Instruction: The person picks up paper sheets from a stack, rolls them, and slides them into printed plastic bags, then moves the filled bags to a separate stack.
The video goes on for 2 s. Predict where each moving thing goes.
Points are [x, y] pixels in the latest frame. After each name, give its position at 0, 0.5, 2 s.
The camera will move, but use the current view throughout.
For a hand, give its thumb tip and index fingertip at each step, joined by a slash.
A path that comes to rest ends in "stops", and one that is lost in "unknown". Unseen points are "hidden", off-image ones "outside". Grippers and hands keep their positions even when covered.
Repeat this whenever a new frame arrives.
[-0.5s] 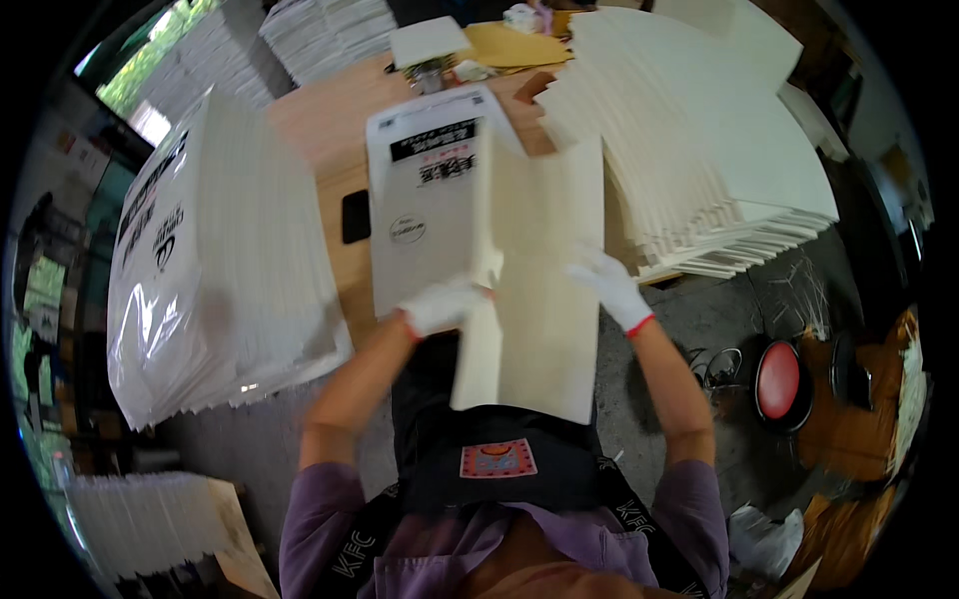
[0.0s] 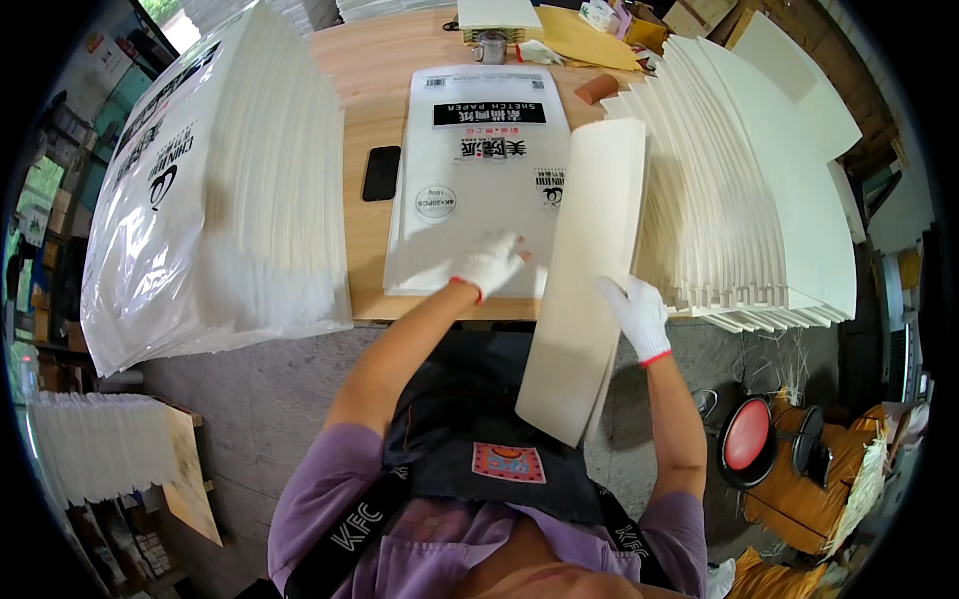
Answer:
bundle of cream paper sheets: [587, 277] [576, 269] [488, 302]
printed plastic sketch paper bag: [481, 174] [468, 167] [482, 263]
left hand: [520, 260]/[513, 245] [494, 195]/[498, 193] [390, 382]/[385, 379]
right hand: [598, 281]/[608, 282] [615, 333]/[626, 332] [589, 411]/[593, 410]

